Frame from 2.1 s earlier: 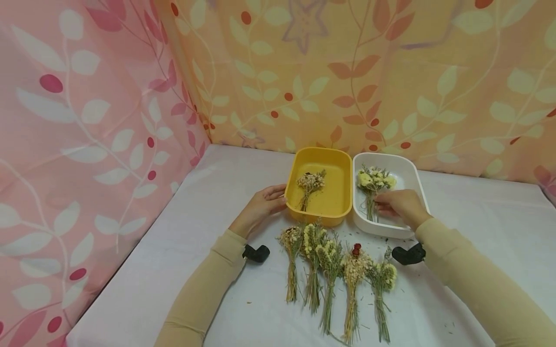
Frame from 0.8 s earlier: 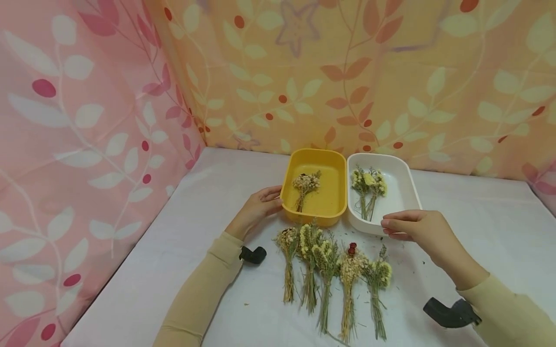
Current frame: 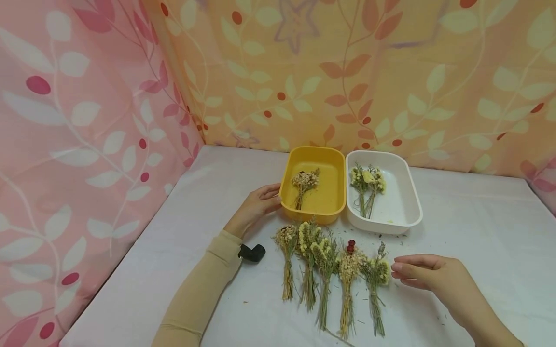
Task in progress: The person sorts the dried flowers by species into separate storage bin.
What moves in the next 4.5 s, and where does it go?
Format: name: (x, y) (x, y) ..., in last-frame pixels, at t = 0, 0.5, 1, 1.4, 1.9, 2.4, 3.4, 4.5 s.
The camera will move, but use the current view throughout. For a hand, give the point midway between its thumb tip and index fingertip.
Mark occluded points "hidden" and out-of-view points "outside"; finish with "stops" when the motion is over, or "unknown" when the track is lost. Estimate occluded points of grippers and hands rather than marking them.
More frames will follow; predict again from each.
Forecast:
yellow dried flower bunch: (374, 284) (374, 284) (374, 284) (374, 284) (374, 284) (373, 281) (384, 271) (389, 270)
right hand: (394, 264) (392, 282) (383, 294) (379, 298) (377, 296) (373, 289) (383, 279) (387, 278)

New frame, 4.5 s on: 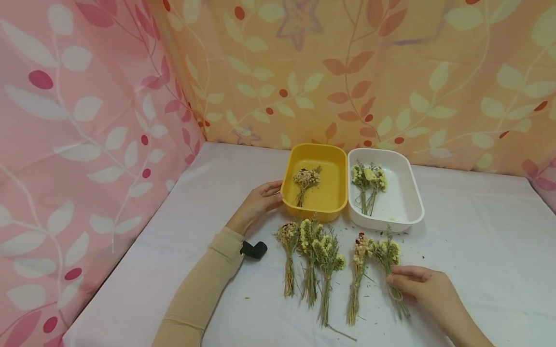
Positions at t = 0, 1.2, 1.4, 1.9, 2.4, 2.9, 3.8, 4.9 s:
yellow dried flower bunch: (390, 268) (394, 247) (394, 241) (395, 216) (390, 191) (382, 182) (369, 185) (368, 187)
right hand: (388, 275) (392, 255) (391, 248) (392, 223) (386, 195) (380, 182) (369, 188) (365, 193)

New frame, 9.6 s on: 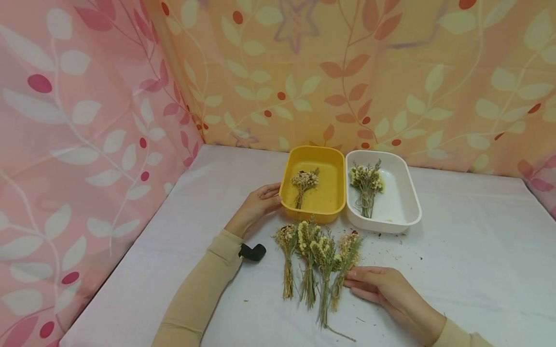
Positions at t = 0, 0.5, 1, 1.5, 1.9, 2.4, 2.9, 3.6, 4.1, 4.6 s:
beige dried bunch with red flower: (343, 269) (339, 265) (337, 262) (340, 259) (350, 260) (358, 256) (352, 237) (327, 195) (321, 181) (315, 175)
right hand: (349, 275) (344, 269) (341, 264) (341, 263) (350, 266) (360, 263) (352, 242) (328, 196) (323, 179) (317, 172)

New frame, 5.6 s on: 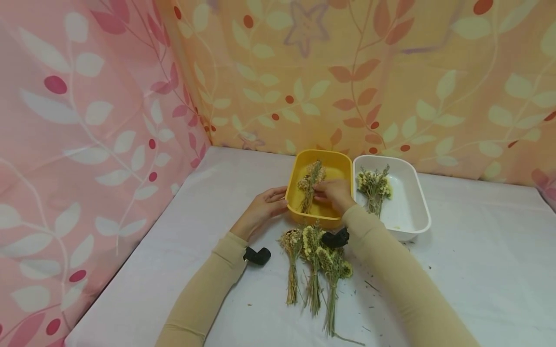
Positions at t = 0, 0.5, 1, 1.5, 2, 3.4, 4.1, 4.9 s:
right hand: (314, 186) (314, 188) (316, 185) (329, 202) (343, 229) (346, 281) (337, 297) (331, 295)

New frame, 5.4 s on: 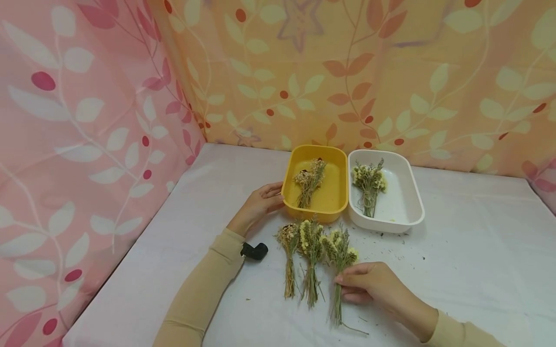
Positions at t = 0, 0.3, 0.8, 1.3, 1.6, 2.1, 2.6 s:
yellow dried flower bunch: (339, 268) (345, 256) (358, 227) (369, 203) (377, 191) (387, 178) (386, 173)
right hand: (334, 283) (341, 267) (354, 237) (364, 215) (374, 202) (385, 184) (382, 176)

